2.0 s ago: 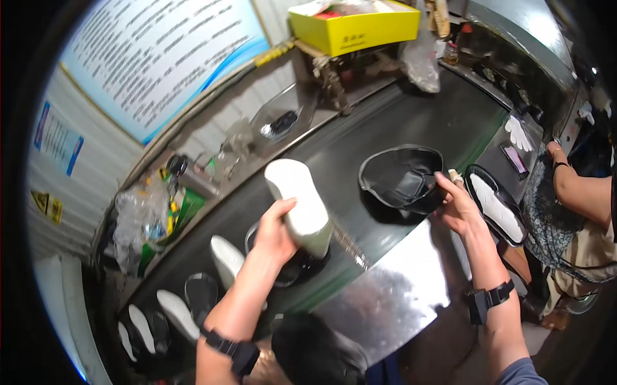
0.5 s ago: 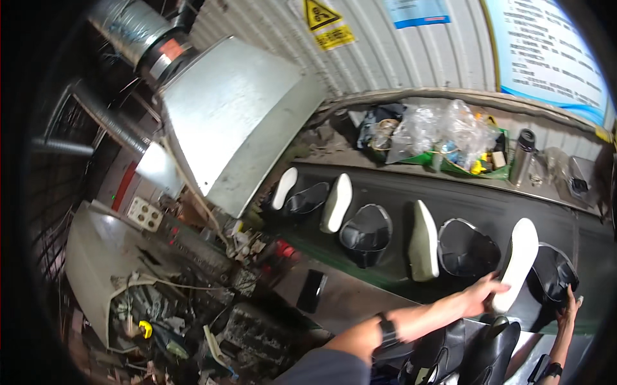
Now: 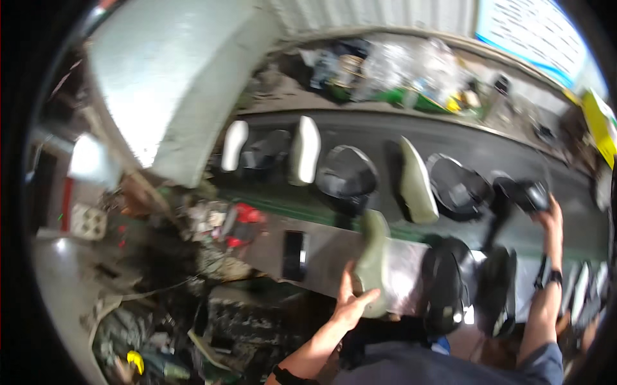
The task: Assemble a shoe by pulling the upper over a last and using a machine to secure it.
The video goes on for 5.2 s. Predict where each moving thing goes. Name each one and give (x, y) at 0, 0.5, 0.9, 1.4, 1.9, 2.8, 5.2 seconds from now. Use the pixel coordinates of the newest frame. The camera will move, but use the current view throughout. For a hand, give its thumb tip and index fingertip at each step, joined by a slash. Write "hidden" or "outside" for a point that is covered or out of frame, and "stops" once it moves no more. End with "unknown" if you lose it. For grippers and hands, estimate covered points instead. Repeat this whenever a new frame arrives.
green shoe last with white insole: (372, 262) (352, 240) (368, 297) (373, 322) (322, 371) outside (208, 382)
black leather shoe upper: (522, 194) (356, 289) (354, 266) (358, 289) (275, 345) (186, 379) (181, 364)
black shoe on green last: (169, 368) (169, 368) (169, 368) (169, 368) (169, 368) hidden outside
left hand: (373, 295)/(350, 266) (328, 244)/(351, 251) (346, 225)/(340, 224) (354, 259)/(342, 255) (234, 324)/(225, 321) outside outside
right hand: (530, 194)/(524, 192) (384, 347)/(372, 335) (351, 317)/(380, 292) (363, 338)/(388, 311) (284, 346)/(281, 317) (184, 383)/(183, 372) (206, 333)/(202, 317)

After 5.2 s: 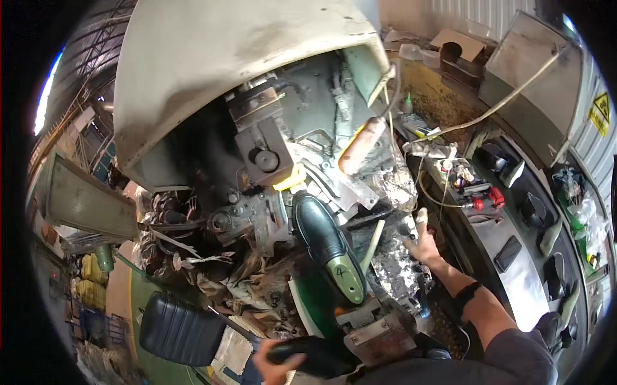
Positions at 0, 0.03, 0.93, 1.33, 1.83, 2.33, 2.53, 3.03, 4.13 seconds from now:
green shoe last with white insole: (570, 302) (570, 302) (570, 302) (564, 313) (572, 298) (531, 305) (538, 282) (515, 334) (506, 328)
black leather shoe upper: (569, 334) (569, 334) (569, 334) (569, 334) (572, 346) (571, 304) (529, 308) (521, 306) (502, 285)
black shoe on green last: (313, 356) (300, 360) (565, 333) hidden hidden hidden hidden hidden hidden
left hand: (298, 353)/(287, 338) (273, 352)/(264, 338) (554, 295)/(549, 293) (560, 320)/(555, 307) (571, 287)/(562, 298) (535, 285)/(526, 286) (533, 281)/(530, 288) (525, 277)/(515, 281) (507, 238)/(495, 239)
right hand: (407, 238)/(415, 223) (407, 233)/(415, 222) (566, 348)/(565, 345) (559, 367)/(553, 374) unknown

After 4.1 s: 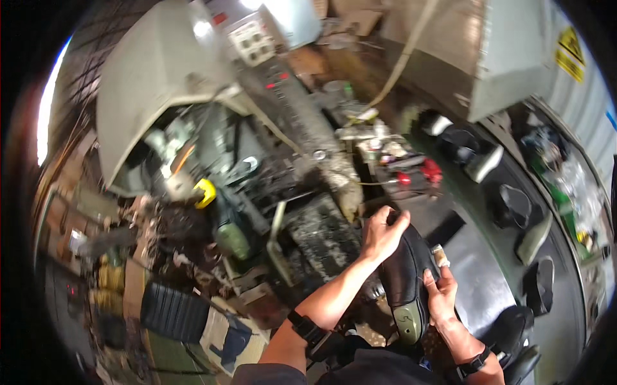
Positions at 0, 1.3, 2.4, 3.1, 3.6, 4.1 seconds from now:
green shoe last with white insole: (232, 241) hidden hidden (195, 293) (297, 311) (525, 352)
black leather shoe upper: (222, 212) hidden hidden (165, 278) (270, 258) (521, 308)
green shoe last with white insole: (409, 321) (249, 248) (256, 258) (229, 241) (229, 241) hidden
black leather shoe upper: (405, 267) (224, 213) (221, 216) (217, 208) stops
left hand: (407, 213)/(398, 214) (222, 232)/(228, 233) (274, 289)/(268, 284) (156, 280)/(165, 269) (259, 205)/(279, 203) (523, 272)/(520, 275)
right hand: (426, 271)/(433, 253) (250, 214)/(264, 205) (250, 213)/(258, 211) (238, 300)/(227, 259) (302, 319)/(321, 281) (502, 360)/(530, 346)

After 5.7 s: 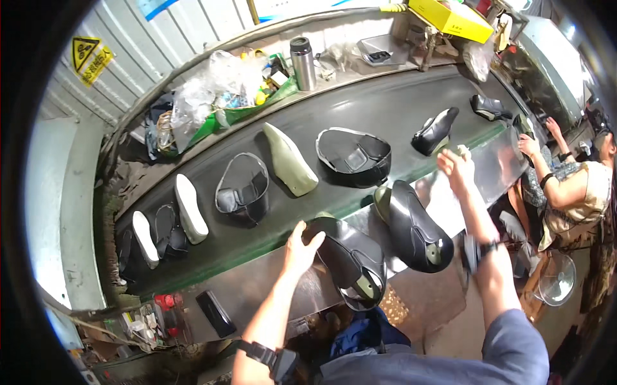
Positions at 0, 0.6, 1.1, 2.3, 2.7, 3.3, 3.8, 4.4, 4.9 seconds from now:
black shoe on green last: (349, 260) (368, 249) (364, 272) outside outside outside stops
left hand: (336, 232)/(315, 219) (342, 203)/(333, 210) (341, 232)/(328, 234) outside outside outside outside outside unknown
right hand: (470, 157)/(475, 148) (371, 300)/(405, 255) (375, 312)/(393, 283) outside outside outside outside outside outside

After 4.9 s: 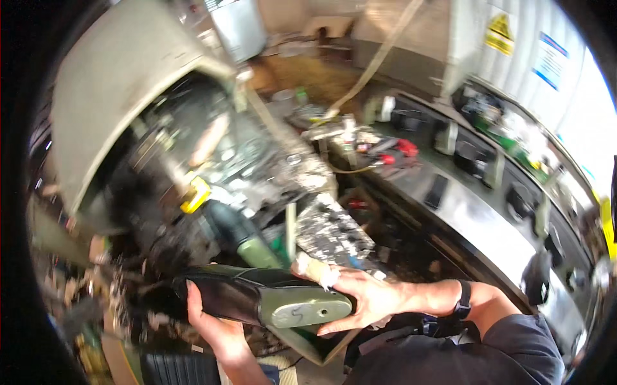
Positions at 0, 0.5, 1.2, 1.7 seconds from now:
green shoe last with white insole: (305, 308) (567, 252) (600, 254) (600, 254)
black leather shoe upper: (229, 293) (548, 227) (603, 247) (603, 247)
left hand: (188, 283)/(201, 266) (456, 191)/(456, 197) (538, 262)/(532, 253) (538, 253)/(534, 252)
right hand: (329, 333)/(307, 273) (499, 279)/(520, 242) (567, 293)/(568, 300) (521, 302)/(540, 299)

